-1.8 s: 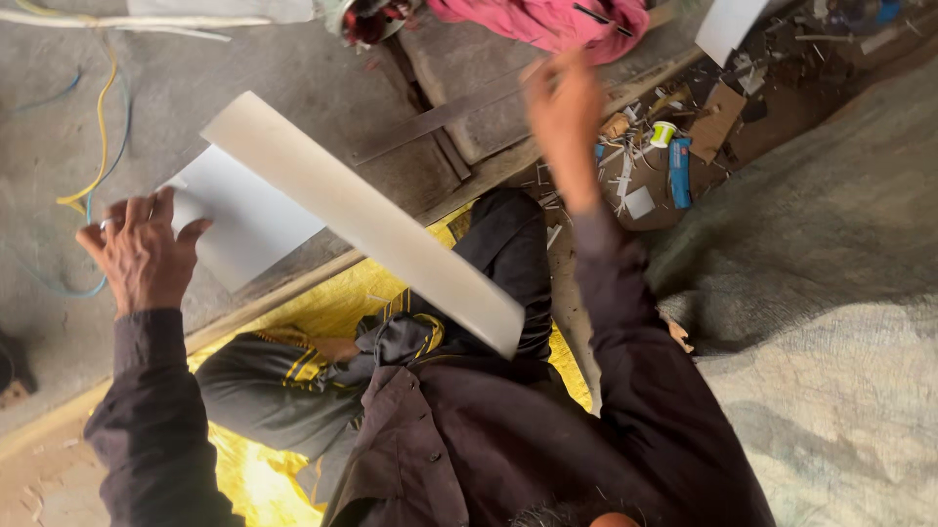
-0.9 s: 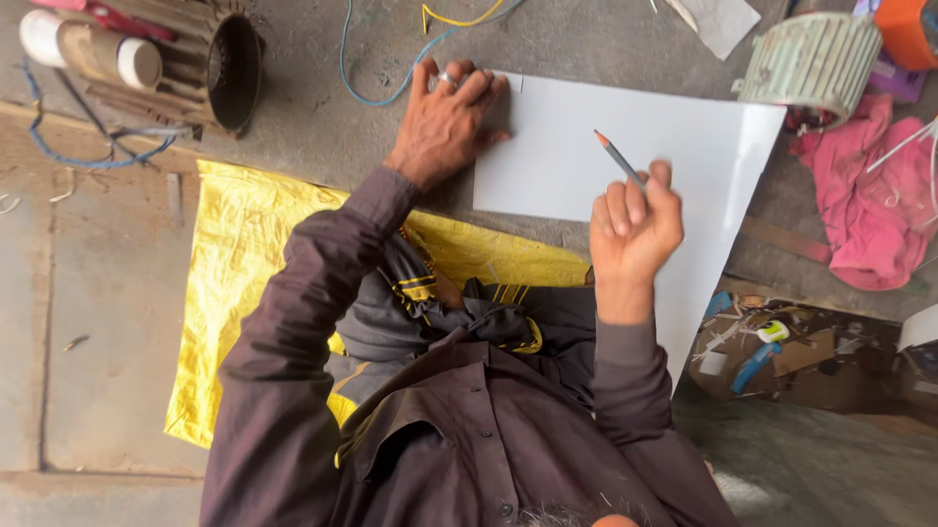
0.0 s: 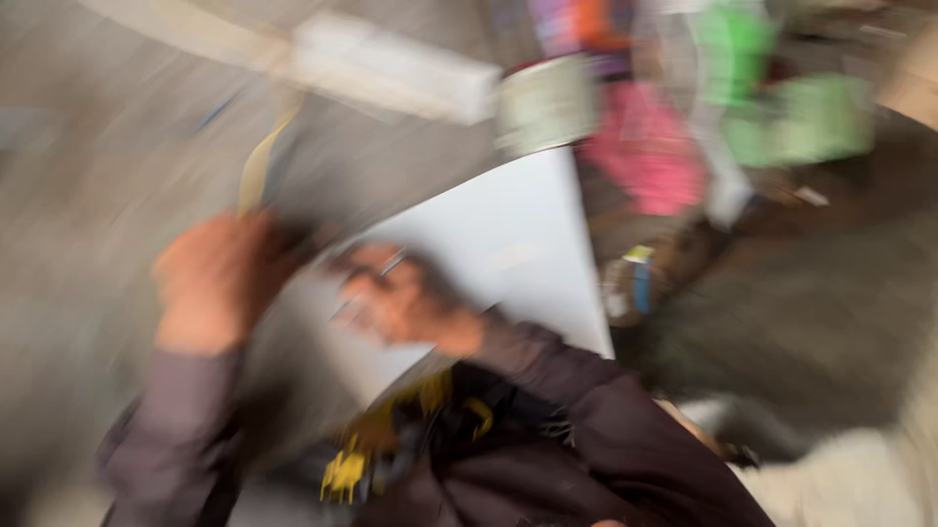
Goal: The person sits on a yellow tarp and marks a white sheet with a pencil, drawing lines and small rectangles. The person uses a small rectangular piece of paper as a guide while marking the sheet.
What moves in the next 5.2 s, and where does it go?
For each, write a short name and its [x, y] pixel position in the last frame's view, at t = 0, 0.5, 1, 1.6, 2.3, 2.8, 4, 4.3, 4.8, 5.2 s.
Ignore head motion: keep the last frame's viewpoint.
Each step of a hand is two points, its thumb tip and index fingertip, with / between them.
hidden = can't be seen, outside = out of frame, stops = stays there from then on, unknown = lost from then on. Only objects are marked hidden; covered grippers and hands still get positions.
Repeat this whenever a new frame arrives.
grey pencil: [359, 293] [355, 284] [399, 253] [365, 319] [358, 324] [403, 290] [364, 323] stops
left hand: [316, 247]/[279, 256] [313, 271]/[276, 247] [285, 252]/[274, 244] [283, 244]/[283, 240] [287, 246]/[283, 239] [286, 243]/[284, 239] [293, 246]/[286, 237] [291, 246]/[286, 236] [296, 245]/[284, 236] [299, 248]/[283, 236]
right hand: [342, 318]/[352, 292] [341, 319]/[352, 299] [404, 257]/[380, 256] [345, 307]/[337, 293] [337, 312]/[330, 302] [388, 287]/[376, 275] [334, 309]/[328, 291] stops

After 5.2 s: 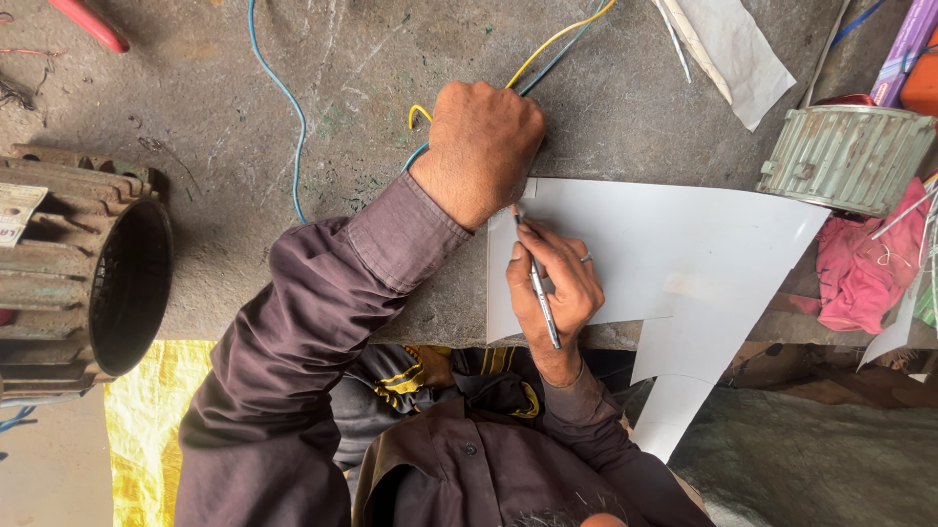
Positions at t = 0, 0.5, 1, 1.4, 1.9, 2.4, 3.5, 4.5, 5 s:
grey pencil: [536, 280] [536, 280] [571, 271] [538, 273] [537, 269] stops
small rectangular paper piece: [528, 189] [529, 190] [521, 189] [512, 205] [508, 207] stops
left hand: [510, 162]/[506, 142] [510, 161]/[507, 141] [508, 165]/[494, 146] [499, 199]/[485, 151] [478, 180]/[470, 145] [490, 197]/[470, 140] [482, 186]/[471, 139] [477, 179]/[470, 141] [477, 178]/[470, 138]
right hand: [518, 245]/[526, 228] [526, 245]/[531, 231] [541, 257]/[554, 235] [506, 260]/[520, 249] [502, 257]/[516, 245] stops

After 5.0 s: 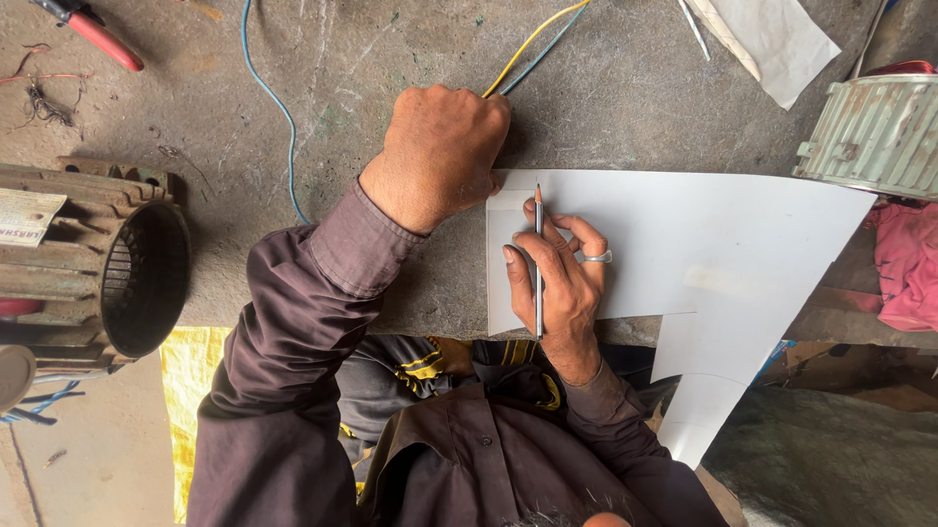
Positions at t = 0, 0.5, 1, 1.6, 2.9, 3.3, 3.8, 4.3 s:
grey pencil: [539, 261] [538, 263] [539, 264] [538, 263] [537, 263] [542, 265] [557, 265] [602, 273]
left hand: [482, 174]/[472, 134] [479, 167]/[473, 132] [483, 179]/[473, 135] [483, 178]/[473, 131] [485, 226]/[502, 191] [496, 258]/[514, 197] [499, 268]/[521, 208] [505, 273]/[524, 210]
right hand: [506, 249]/[518, 237] [507, 248]/[517, 240] [508, 250]/[517, 242] [508, 248]/[517, 239] [514, 245]/[524, 236] [517, 244]/[526, 235] [528, 246]/[532, 235] [585, 250]/[577, 225]

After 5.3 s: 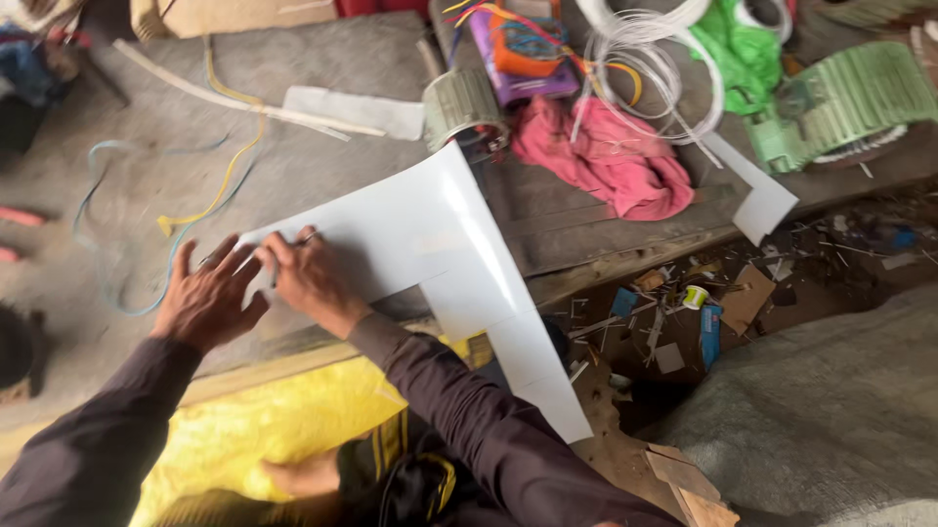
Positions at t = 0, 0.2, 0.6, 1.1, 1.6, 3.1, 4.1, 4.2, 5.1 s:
grey pencil: [273, 269] [275, 266] [271, 266] [286, 263] [292, 262] [296, 266] [308, 294] [308, 295] [286, 280]
left hand: [267, 297]/[266, 256] [263, 293]/[263, 252] [265, 294]/[261, 252] [270, 288]/[267, 249] [254, 293]/[255, 250] [243, 288]/[249, 256] [250, 300]/[259, 263] stops
right hand: [250, 243]/[258, 244] [243, 238]/[256, 240] [242, 242]/[249, 245] [258, 252]/[265, 250] [265, 254]/[268, 251] [275, 257]/[272, 256] [296, 287]/[295, 277] [296, 288]/[294, 278] [267, 285]/[276, 269]

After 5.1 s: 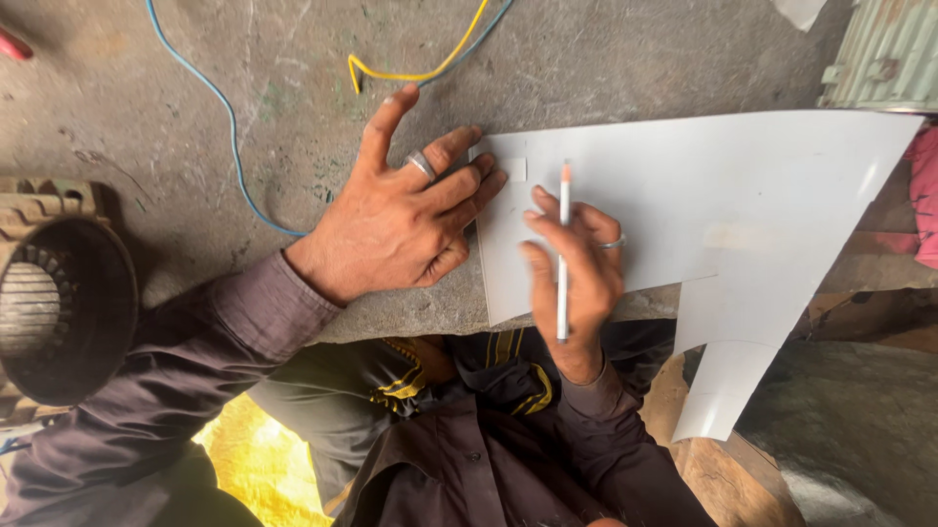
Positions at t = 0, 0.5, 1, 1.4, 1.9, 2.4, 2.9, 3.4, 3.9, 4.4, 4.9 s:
grey pencil: [564, 252] [536, 242] [535, 246] [534, 246] [533, 244] [532, 245] [532, 245] [558, 274] [543, 274] stops
left hand: [464, 231]/[493, 174] [449, 231]/[475, 174] [450, 237]/[474, 174] [452, 234]/[473, 174] [453, 233]/[473, 173] [463, 244]/[494, 184] [462, 253]/[492, 183] [459, 251]/[500, 173] [456, 251]/[491, 181] [449, 255]/[485, 188] [454, 249]/[484, 185]
right hand: [526, 241]/[543, 215] [493, 232]/[520, 213] [495, 232]/[517, 215] [494, 231]/[516, 215] [494, 230]/[516, 215] [492, 228]/[514, 216] [495, 230]/[516, 216] [537, 247]/[542, 226] [519, 246]/[527, 228] [510, 246]/[518, 233] [506, 243]/[515, 232]

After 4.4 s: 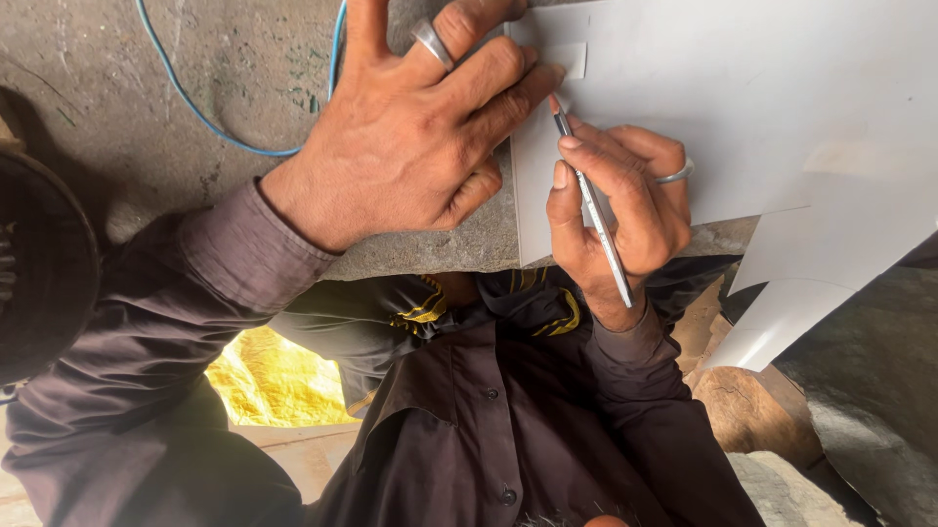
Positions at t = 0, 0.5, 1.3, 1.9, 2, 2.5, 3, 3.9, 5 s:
grey pencil: [591, 199] [587, 200] [593, 194] [684, 186] [679, 186] [601, 180] [611, 182] [603, 176] [600, 176]
small rectangular paper piece: [560, 62] [560, 62] [559, 60] [559, 51] [562, 88] [558, 90] [555, 91] [552, 81] [550, 83]
left hand: [477, 168]/[529, 76] [483, 161]/[528, 72] [480, 163]/[527, 73] [488, 169]/[535, 81] [504, 194]/[543, 113] [520, 217]/[548, 132] [508, 197]/[518, 103] stops
right hand: [556, 158]/[568, 142] [551, 154]/[565, 139] [557, 154]/[572, 137] [639, 149]/[642, 126] [629, 147]/[634, 125] [568, 150]/[572, 133] [569, 151]/[574, 129] [560, 151]/[572, 120] [556, 157]/[568, 124]

